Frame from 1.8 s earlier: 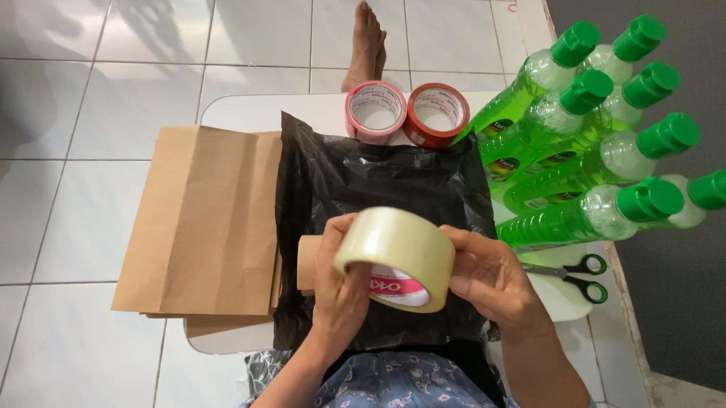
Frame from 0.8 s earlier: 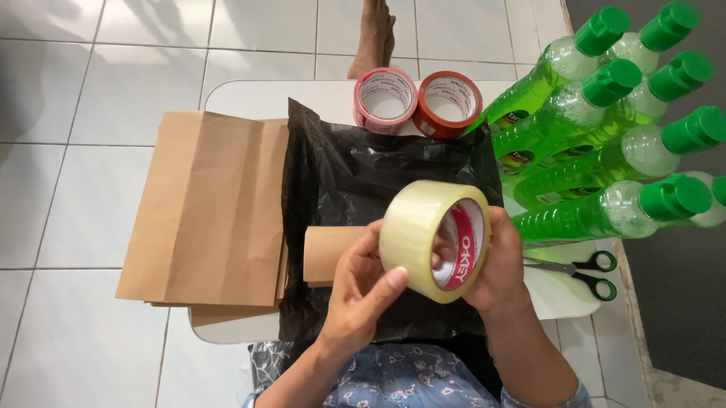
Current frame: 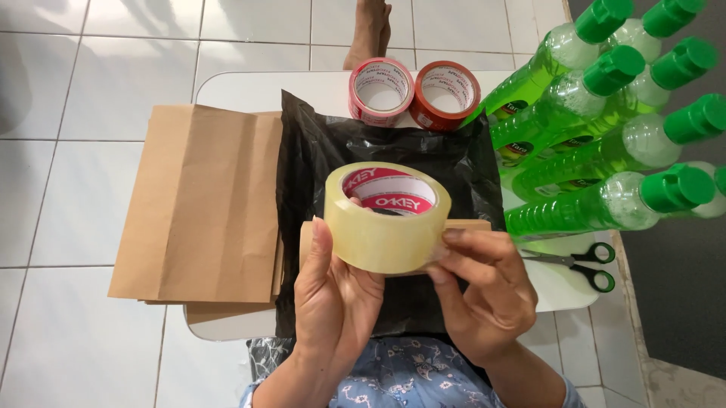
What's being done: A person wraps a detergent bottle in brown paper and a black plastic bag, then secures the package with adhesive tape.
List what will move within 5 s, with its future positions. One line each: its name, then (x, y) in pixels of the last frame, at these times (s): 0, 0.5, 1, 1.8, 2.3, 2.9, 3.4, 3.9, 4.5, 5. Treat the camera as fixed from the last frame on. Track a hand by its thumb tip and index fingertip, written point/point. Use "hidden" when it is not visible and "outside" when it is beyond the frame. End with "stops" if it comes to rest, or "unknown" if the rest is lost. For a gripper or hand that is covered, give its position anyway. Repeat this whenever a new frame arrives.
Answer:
clear packing tape roll: (387, 218) (390, 208) (424, 224) (409, 266) (406, 272) (419, 259) (403, 257) (385, 248) (375, 222) (365, 214)
left hand: (315, 224)/(358, 203) (352, 241)/(371, 206) (453, 285)/(382, 194) (383, 258)/(407, 231) (381, 249)/(411, 239) (450, 299)/(406, 205) (440, 297)/(404, 203) (431, 282)/(421, 256) (437, 267)/(431, 251) (425, 248)/(410, 222)
right hand: (426, 267)/(438, 256) (447, 226)/(463, 219) (471, 193)/(488, 193) (460, 237)/(434, 188) (432, 256)/(435, 252) (426, 242)/(436, 233) (416, 236)/(424, 232) (433, 296)/(462, 299) (439, 293)/(453, 280) (425, 276)/(429, 269)

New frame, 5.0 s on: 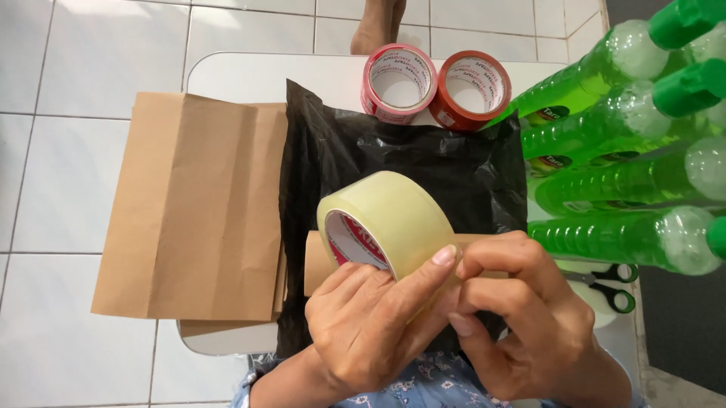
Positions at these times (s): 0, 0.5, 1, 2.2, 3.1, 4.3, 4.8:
clear packing tape roll: (386, 232) (395, 261) (389, 272) (389, 248) (419, 223) (439, 247) (439, 245)
left hand: (452, 276)/(443, 252) (464, 328)/(451, 319) (442, 348)/(426, 347) (427, 290)/(411, 273) (453, 260)/(372, 173) (423, 234)/(411, 235) (423, 240)/(412, 230)
right hand: (450, 305)/(456, 301) (514, 365)/(524, 333) (464, 366)/(476, 332) (436, 275)/(435, 266) (450, 194)/(456, 187) (430, 218)/(428, 212) (432, 224)/(430, 218)

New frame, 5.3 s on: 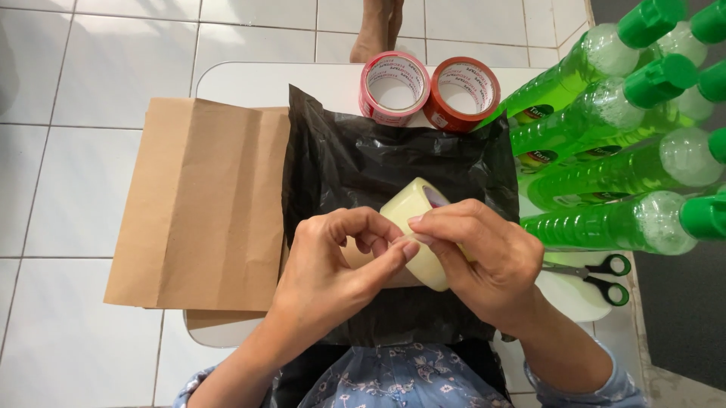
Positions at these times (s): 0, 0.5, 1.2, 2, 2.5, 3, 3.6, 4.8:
clear packing tape roll: (422, 232) (425, 233) (425, 248) (426, 248) (433, 242) (435, 240) (424, 246) (399, 237)
left hand: (410, 253)/(400, 254) (398, 276)/(376, 292) (417, 292)/(388, 298) (422, 284)/(399, 294) (436, 271)/(422, 262) (434, 241)/(430, 234) (445, 253)/(444, 211) (435, 255)/(435, 241)
right hand: (422, 236)/(417, 226) (408, 267)/(403, 256) (434, 263)/(428, 258) (432, 250)/(445, 244) (455, 238)/(478, 232) (447, 244)/(475, 192) (437, 224)/(447, 223) (437, 258)/(443, 260)

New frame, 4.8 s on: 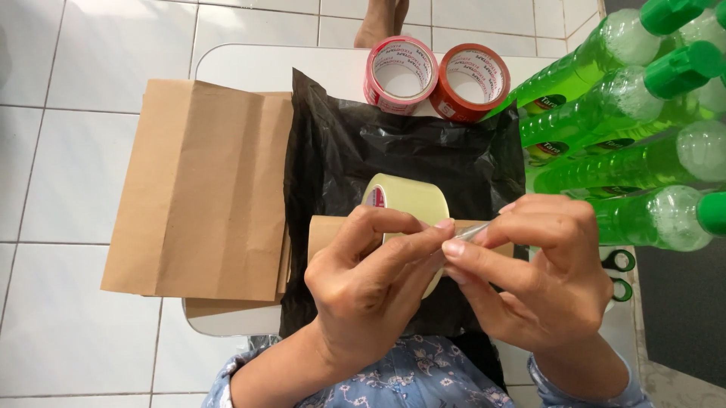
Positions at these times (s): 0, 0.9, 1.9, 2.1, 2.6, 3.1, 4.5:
clear packing tape roll: (406, 227) (375, 194) (381, 205) (395, 210) (387, 204) (344, 183) (340, 180)
left hand: (443, 245)/(445, 231) (419, 200)/(426, 180) (428, 223)/(431, 205) (425, 221)/(428, 206) (408, 212)/(415, 207) (390, 197)/(400, 166) (402, 213)/(421, 198)
right hand: (444, 249)/(451, 251) (429, 210)/(430, 206) (435, 224)/(448, 222) (438, 194)/(441, 209) (428, 210)/(428, 201) (480, 222)/(469, 178) (441, 219)/(432, 209)

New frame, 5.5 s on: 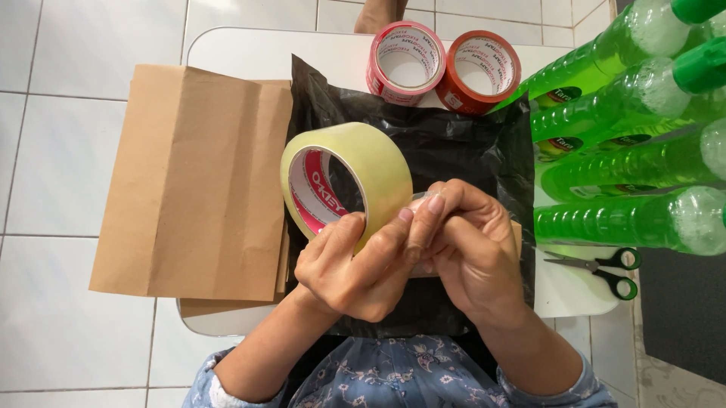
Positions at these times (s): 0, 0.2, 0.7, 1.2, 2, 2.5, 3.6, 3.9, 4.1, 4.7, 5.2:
clear packing tape roll: (346, 187) (339, 184) (340, 187) (335, 195) (353, 205) (353, 209) (324, 218) (370, 236) (386, 254) (397, 288) (425, 265)
left hand: (399, 214)/(415, 214) (399, 214)/(422, 204) (398, 221)/(413, 220) (386, 208)/(418, 207) (403, 218)/(416, 209) (400, 228)/(413, 201) (375, 230)/(394, 201) (412, 246)/(420, 208) (435, 246)/(375, 147) (407, 248)/(387, 169) (451, 292)/(438, 205)
right hand: (437, 228)/(437, 224) (462, 233)/(438, 232) (440, 233)/(435, 227) (464, 248)/(459, 223) (417, 234)/(428, 230) (444, 231)/(456, 234) (424, 238)/(445, 230) (439, 218)/(454, 229) (444, 197)/(470, 207) (441, 235)/(449, 204) (451, 202)/(447, 205)

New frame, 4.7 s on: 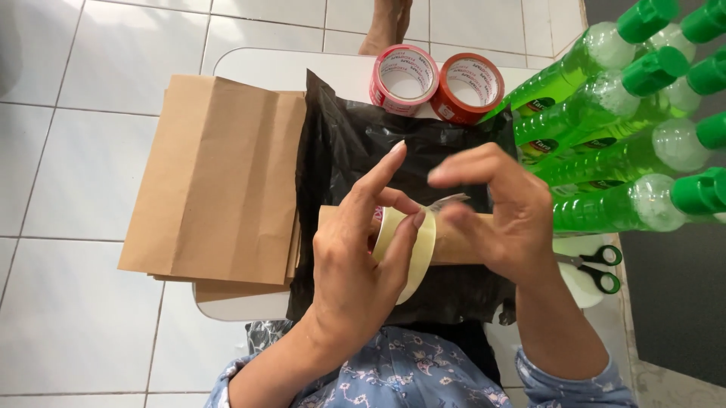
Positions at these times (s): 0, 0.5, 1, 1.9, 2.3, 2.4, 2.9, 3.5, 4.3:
clear packing tape roll: (403, 252) (426, 233) (454, 296) (554, 379) (559, 357) (556, 356) (533, 326) (531, 319) hidden
left hand: (411, 220)/(394, 148) (449, 257)/(436, 182) (480, 290)/(450, 245) (582, 389)/(530, 294) (575, 381)/(560, 317) (573, 374)/(569, 329) (532, 341)/(557, 315) (522, 357)/(555, 312) (429, 283)/(440, 264)
right hand: (439, 211)/(445, 184) (447, 180)/(443, 179) (459, 222)/(467, 215) (556, 300)/(552, 294) (555, 303)/(550, 294) (552, 299)/(549, 290) (538, 289)/(566, 291) (545, 278)/(563, 277) (503, 237)/(535, 209)

